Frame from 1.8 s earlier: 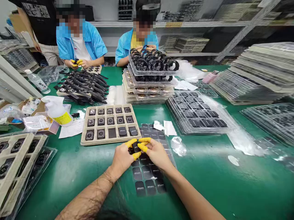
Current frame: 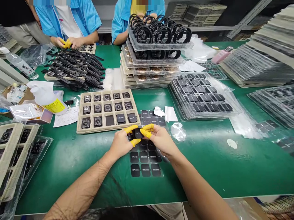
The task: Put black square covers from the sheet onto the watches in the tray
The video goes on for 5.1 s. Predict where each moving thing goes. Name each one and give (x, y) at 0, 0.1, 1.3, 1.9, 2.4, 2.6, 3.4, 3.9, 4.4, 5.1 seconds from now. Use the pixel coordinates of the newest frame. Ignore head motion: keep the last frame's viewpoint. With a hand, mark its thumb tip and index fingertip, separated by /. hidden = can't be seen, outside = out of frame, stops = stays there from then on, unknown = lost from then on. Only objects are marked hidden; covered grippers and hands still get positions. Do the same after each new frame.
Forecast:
black square smartwatch body: (137, 134) (136, 134) (137, 134) (138, 133) (108, 121) (108, 121) stops
black square smartwatch body: (98, 122) (98, 122) (98, 122) (98, 122) (98, 122) (95, 121) (134, 136) (135, 135) (134, 139) (132, 139)
black square cover with logo: (139, 134) (138, 134) (138, 133) (138, 131) (128, 127) (123, 124) (109, 119) stops
left hand: (137, 140)/(138, 127) (137, 140)/(138, 127) (138, 140)/(138, 127) (130, 133)/(135, 128) (130, 139)/(133, 138) unknown
right hand: (140, 131)/(142, 130) (138, 132)/(140, 131) (137, 133)/(142, 126) (136, 133)/(138, 127) (100, 118)/(104, 117) (88, 122)/(95, 117) (141, 133)/(141, 133) (141, 133)/(139, 133) (146, 138)/(143, 142) (143, 132)/(143, 129)

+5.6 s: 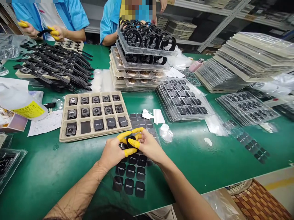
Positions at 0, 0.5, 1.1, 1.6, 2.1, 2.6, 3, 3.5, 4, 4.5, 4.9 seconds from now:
black square smartwatch body: (130, 141) (130, 141) (131, 141) (128, 142) (124, 143) (132, 142) (125, 135) (135, 145) (132, 142) (133, 144) (133, 144)
small white wipe: (147, 114) (147, 113) (136, 138) (130, 138) (127, 140) (145, 125) stops
black square cover with logo: hidden hidden hidden hidden hidden hidden (136, 134) (139, 137) (151, 136) (134, 144) (134, 144)
left hand: (134, 150)/(131, 134) (132, 147)/(131, 135) (131, 148)/(131, 135) (131, 148)/(131, 135) (132, 147)/(129, 134) (134, 146)/(132, 136) (133, 141)/(126, 129) (137, 150)/(135, 140) (134, 149)/(132, 135) (132, 151)/(134, 138) (132, 151)/(134, 137)
right hand: (129, 141)/(132, 134) (144, 117)/(143, 112) (135, 137)/(134, 137) (133, 138)/(133, 139) (134, 134)/(136, 135) (138, 138)/(138, 132) (146, 133)/(146, 135) (140, 137)/(139, 134) (153, 136)/(152, 134) (135, 144)/(137, 139) (135, 142)/(137, 139)

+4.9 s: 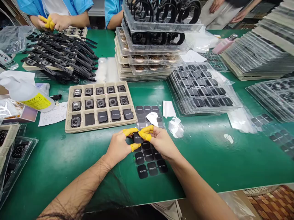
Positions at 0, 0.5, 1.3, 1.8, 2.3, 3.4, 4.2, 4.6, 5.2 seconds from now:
black square smartwatch body: (137, 137) (136, 138) (130, 124) (106, 121) (88, 119) stops
black square smartwatch body: (76, 121) (76, 121) (76, 121) (74, 124) (108, 125) (133, 137) (134, 133) (128, 137) (134, 134)
small white wipe: (153, 119) (153, 119) (153, 119) (153, 119) (153, 119) (153, 119) (150, 118) (131, 135) (146, 120)
black square cover with logo: (138, 137) (137, 138) (130, 123) (106, 120) (88, 118) stops
right hand: (138, 136)/(141, 133) (138, 135)/(141, 130) (119, 120)/(122, 115) (67, 126)/(76, 121) (106, 125)/(106, 121) (137, 135)/(135, 134) (151, 119)/(150, 116) (138, 135)/(134, 134) (150, 122)/(149, 117)

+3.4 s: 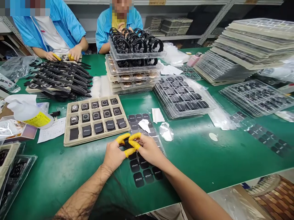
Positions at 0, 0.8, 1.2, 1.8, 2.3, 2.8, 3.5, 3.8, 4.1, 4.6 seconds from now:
black square smartwatch body: (128, 144) (129, 141) (124, 145) (129, 142) (130, 151) (128, 154) (128, 143) stops
small white wipe: (144, 125) (142, 125) (126, 143) (138, 127) (135, 128) stops
left hand: (134, 150)/(130, 135) (134, 148)/(130, 135) (134, 150)/(131, 136) (134, 149)/(130, 136) (136, 155)/(138, 145) (140, 159)/(139, 145) (131, 148)/(129, 135) stops
right hand: (131, 142)/(129, 142) (144, 126)/(142, 124) (131, 142)/(128, 141) (142, 129)/(140, 125) (138, 139)/(135, 137) (141, 136)/(136, 137) (134, 140)/(135, 139) (132, 142)/(134, 138) stops

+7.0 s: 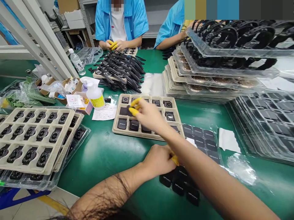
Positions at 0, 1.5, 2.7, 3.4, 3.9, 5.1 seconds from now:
black square smartwatch body: (131, 111) (185, 155) (186, 153) (185, 153) (182, 151) (181, 157)
small white wipe: (191, 142) (187, 160) (209, 139) stops
black square cover with logo: hidden hidden hidden (208, 152) (237, 156) (187, 157)
left hand: (181, 159)/(185, 158) (189, 167)/(185, 149) (189, 163)/(185, 146) (188, 160)/(183, 144) (187, 161)/(181, 143) (182, 165)/(185, 149)
right hand: (132, 112)/(132, 109) (201, 154)/(198, 155) (217, 148)/(214, 140) (214, 150)/(210, 145) (257, 159)/(245, 157) (192, 155)/(191, 154)

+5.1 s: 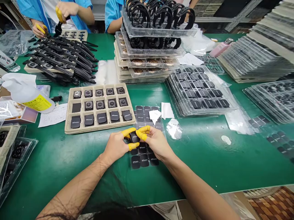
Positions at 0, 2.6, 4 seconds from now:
black square smartwatch body: (132, 137) (75, 108) (75, 108)
black square smartwatch body: (89, 106) (88, 106) (132, 134)
black square cover with logo: (135, 137) (75, 108) (75, 108)
right hand: (135, 134)/(138, 132) (89, 105)/(91, 103) unknown

